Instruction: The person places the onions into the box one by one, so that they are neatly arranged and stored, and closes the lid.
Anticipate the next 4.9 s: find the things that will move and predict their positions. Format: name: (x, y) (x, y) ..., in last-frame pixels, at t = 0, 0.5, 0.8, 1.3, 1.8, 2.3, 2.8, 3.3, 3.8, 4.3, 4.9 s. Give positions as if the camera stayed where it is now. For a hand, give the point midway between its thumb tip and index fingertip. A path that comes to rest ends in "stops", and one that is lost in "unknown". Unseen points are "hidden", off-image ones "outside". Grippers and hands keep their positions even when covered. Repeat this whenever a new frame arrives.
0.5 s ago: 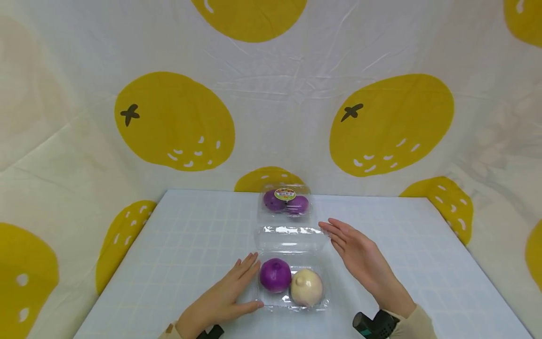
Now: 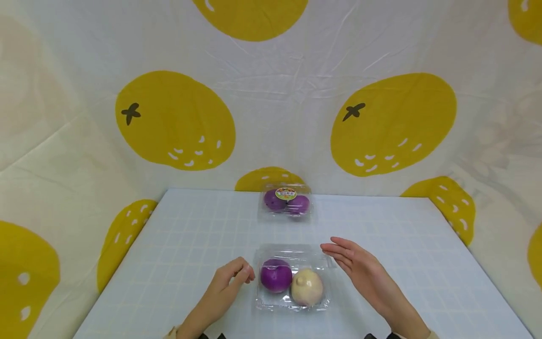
clear plastic clamshell box with a purple and a white onion: (291, 280) (292, 278) (291, 279) (292, 280) (292, 281) (291, 281) (291, 274) (290, 263) (288, 250) (288, 246) (288, 246)
left hand: (249, 277) (254, 288) (255, 295) (253, 305) (251, 310) (258, 315) (260, 307) (260, 291) (261, 274) (260, 268) (260, 269)
right hand: (340, 246) (335, 263) (333, 272) (330, 285) (328, 293) (325, 314) (323, 306) (319, 292) (316, 275) (315, 270) (315, 270)

